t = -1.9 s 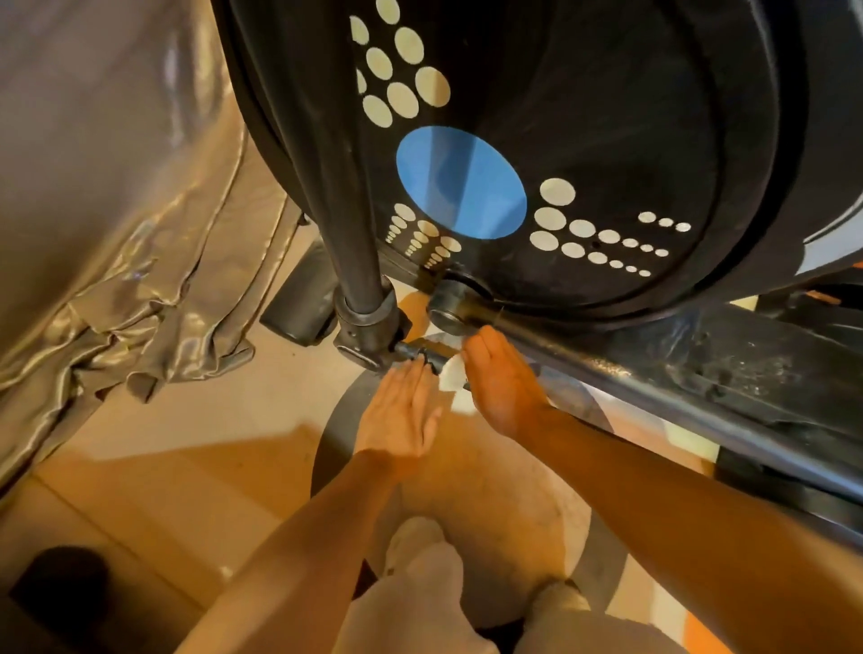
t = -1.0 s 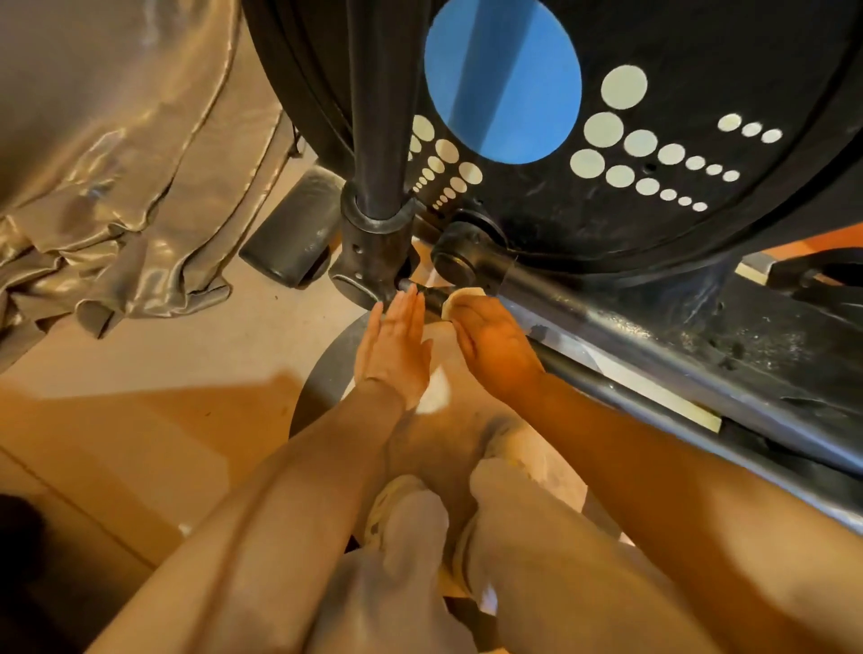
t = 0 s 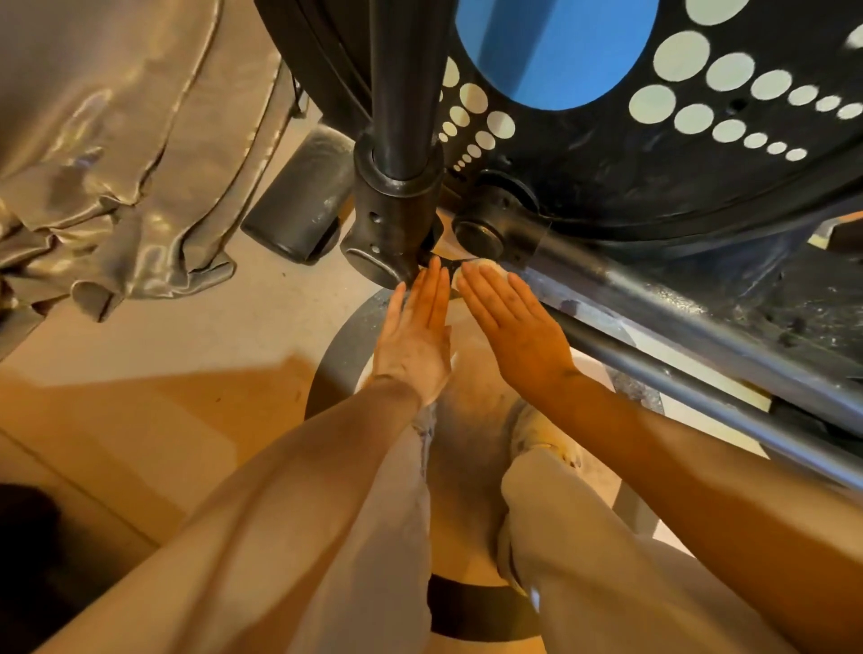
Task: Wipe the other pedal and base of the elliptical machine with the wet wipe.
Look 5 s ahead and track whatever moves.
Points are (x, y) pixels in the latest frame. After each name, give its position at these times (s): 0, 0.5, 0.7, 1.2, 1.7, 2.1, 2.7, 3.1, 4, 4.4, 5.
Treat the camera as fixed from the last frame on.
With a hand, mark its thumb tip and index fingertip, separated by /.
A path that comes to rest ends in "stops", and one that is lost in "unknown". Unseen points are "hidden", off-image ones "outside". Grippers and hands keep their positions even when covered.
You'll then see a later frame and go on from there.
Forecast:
white wet wipe: (475, 276) (501, 284) (477, 272) (533, 295) (556, 309) (558, 310) hidden hidden (742, 414) (763, 421) (777, 432)
left hand: (454, 316)/(439, 261) (460, 313)/(440, 260) (464, 310)/(443, 258) (469, 308)/(440, 257) (478, 299)/(442, 254) (504, 288)/(475, 236) (515, 260)/(496, 220) (520, 269)/(502, 231) (578, 303)/(567, 256) (584, 308)/(570, 259) (605, 315)/(591, 265)
right hand: (493, 323)/(467, 273) (526, 333)/(488, 282) (492, 321)/(467, 271) (538, 341)/(519, 291) (558, 358)/(544, 306) (574, 364)/(544, 310) (538, 342)/(555, 296) (527, 361)/(562, 305) (647, 387)/(675, 350) (669, 393)/(677, 352) (680, 401)/(691, 357)

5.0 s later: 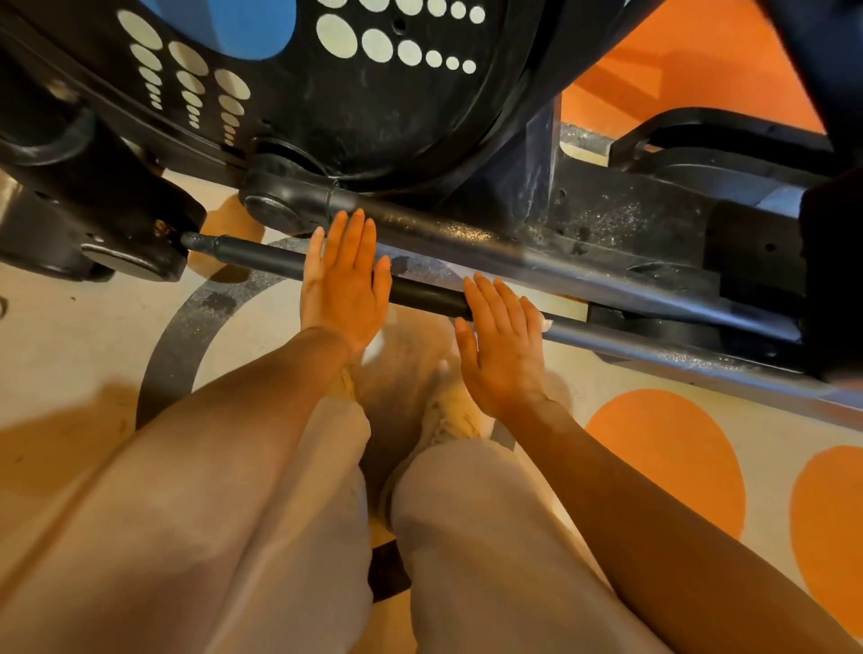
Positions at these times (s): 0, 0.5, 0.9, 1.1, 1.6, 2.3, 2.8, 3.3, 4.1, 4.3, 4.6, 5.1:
white wet wipe: (539, 324) (524, 315) (569, 332) (597, 336) (596, 339) (618, 348) (652, 357) (676, 362) (751, 378) (744, 376) (733, 373) (722, 390)
left hand: (381, 257)/(361, 211) (377, 256)/(363, 218) (376, 255)/(364, 216) (376, 254)/(365, 218) (374, 256)/(363, 218) (460, 265)/(448, 232) (566, 308)/(558, 272) (563, 308)/(556, 270) (565, 306)/(552, 271) (560, 310)/(546, 275) stops
right hand: (459, 319)/(467, 277) (442, 316)/(450, 279) (479, 326)/(496, 285) (512, 334)/(522, 288) (513, 344)/(522, 295) (558, 359)/(555, 315) (585, 366)/(593, 322) (617, 350)/(616, 316) (697, 356)/(685, 331) (750, 365)/(738, 346) (677, 361)/(684, 331) (764, 370)/(759, 351)

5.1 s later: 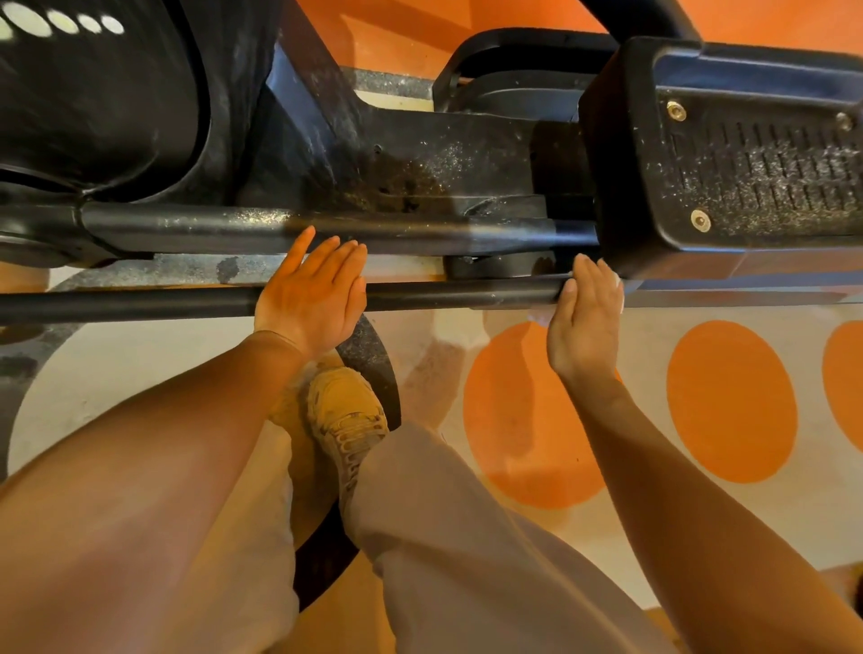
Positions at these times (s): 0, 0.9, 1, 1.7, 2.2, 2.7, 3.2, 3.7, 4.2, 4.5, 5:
white wet wipe: (547, 312) (504, 300) (474, 303) (485, 300) (501, 296) (540, 294) (516, 288) (483, 302) (453, 322) (441, 322) (265, 251)
left hand: (364, 279)/(354, 245) (365, 276)/(354, 249) (366, 276)/(355, 247) (365, 273)/(354, 243) (366, 275)/(353, 243) (366, 278)/(352, 246) (367, 278)/(352, 246) (367, 277)/(354, 244) (290, 281)/(287, 226) (260, 285)/(255, 230) (109, 281)/(94, 247)
right hand: (572, 283)/(573, 265) (460, 319)/(475, 270) (433, 328)/(437, 278) (449, 329)/(444, 276) (452, 318)/(455, 265) (485, 293)/(489, 262) (453, 293)/(450, 263) (452, 306)/(435, 272) (451, 302)/(437, 278) (442, 303)/(430, 278) (274, 225)/(272, 200)

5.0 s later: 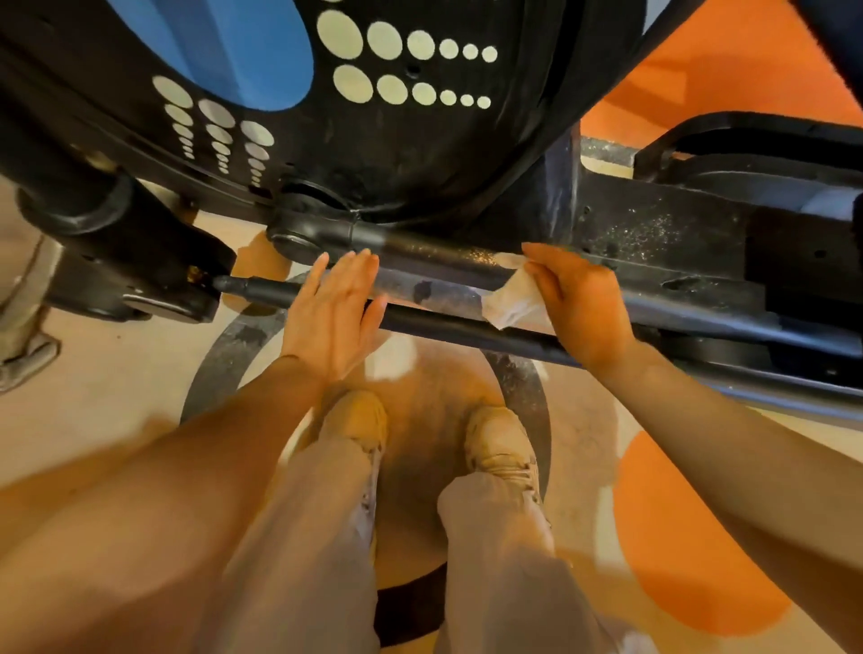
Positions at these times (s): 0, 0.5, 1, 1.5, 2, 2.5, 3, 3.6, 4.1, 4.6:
white wet wipe: (512, 295) (402, 205) (362, 231) (376, 238) (374, 230) (395, 233) (416, 238) (445, 249) (509, 266) (425, 248)
left hand: (384, 294)/(368, 262) (330, 215)/(310, 181) (348, 250)/(324, 197) (360, 252)/(344, 199) (355, 249)/(340, 196) (356, 249)/(329, 195) (364, 256)/(340, 198) stops
right hand: (534, 275)/(530, 251) (408, 201)/(415, 190) (376, 258)/(362, 221) (390, 277)/(377, 228) (383, 275)/(372, 227) (400, 289)/(394, 241) (422, 292)/(417, 246) (450, 300)/(438, 249) (522, 312)/(503, 273) (438, 301)/(414, 255)

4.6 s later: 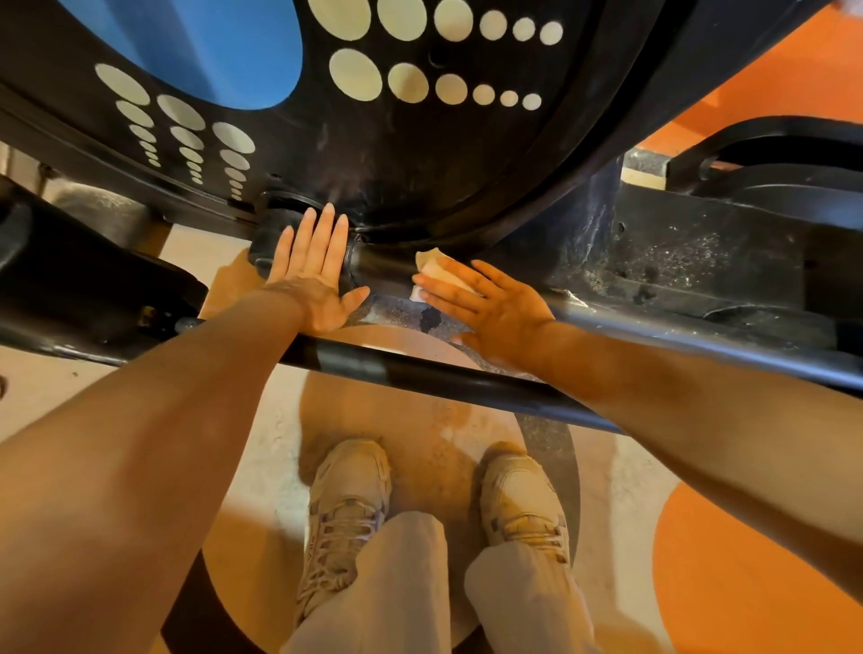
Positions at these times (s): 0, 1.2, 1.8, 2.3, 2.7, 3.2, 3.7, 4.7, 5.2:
white wet wipe: (437, 275) (557, 301) (588, 308) (584, 308) (603, 311) (550, 299) (611, 309) (608, 302) (642, 304)
left hand: (365, 289)/(339, 216) (364, 287)/(338, 218) (364, 285)/(340, 218) (365, 288)/(338, 218) (363, 287)/(338, 219) (364, 287)/(339, 218) (406, 289)/(389, 229) (554, 315)/(553, 256) (572, 308)/(553, 255)
right hand: (452, 336)/(425, 284) (575, 354)/(542, 307) (610, 357)/(576, 310) (603, 357)/(571, 310) (622, 360)/(587, 314) (564, 350)/(539, 301) (648, 351)/(592, 308) (605, 365)/(596, 306) (613, 366)/(615, 300)

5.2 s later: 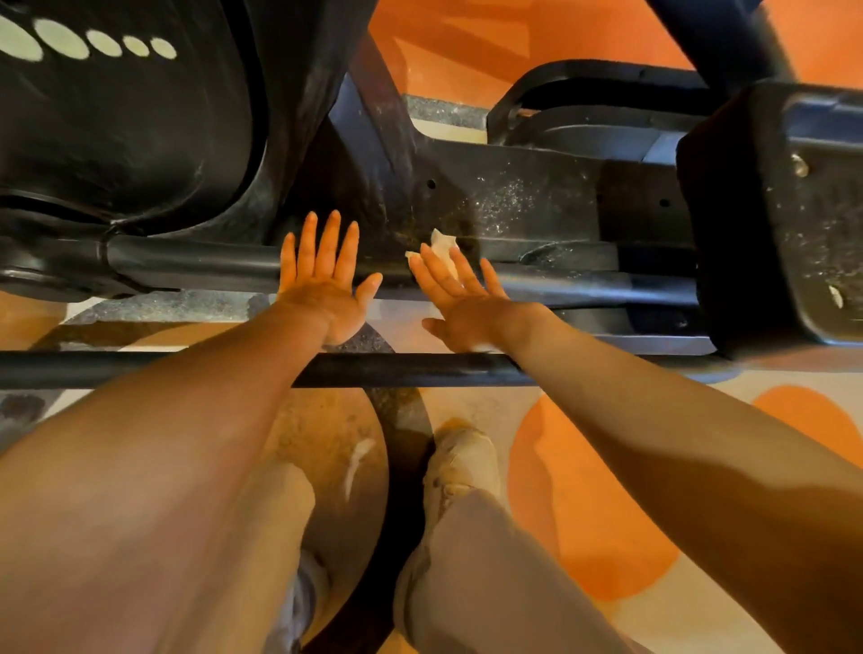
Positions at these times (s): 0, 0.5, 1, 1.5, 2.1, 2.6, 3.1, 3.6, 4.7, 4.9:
white wet wipe: (438, 256) (425, 256) (480, 255) (441, 254) (544, 263) (575, 261) (550, 253) (557, 251) (503, 261) (495, 257)
left hand: (375, 271)/(349, 220) (375, 270)/(351, 218) (374, 270)/(352, 219) (375, 271)/(353, 218) (375, 270)/(352, 219) (376, 271)/(355, 220) (374, 270)/(354, 220) (374, 271)/(353, 220) (374, 272)/(353, 227) (374, 252)/(360, 200)
right hand: (423, 321)/(415, 256) (432, 324)/(403, 258) (480, 320)/(452, 256) (430, 329)/(414, 258) (507, 342)/(513, 263) (538, 341)/(537, 263) (522, 328)/(529, 252) (525, 288)/(539, 249) (519, 283)/(494, 255) (517, 274)/(493, 248)

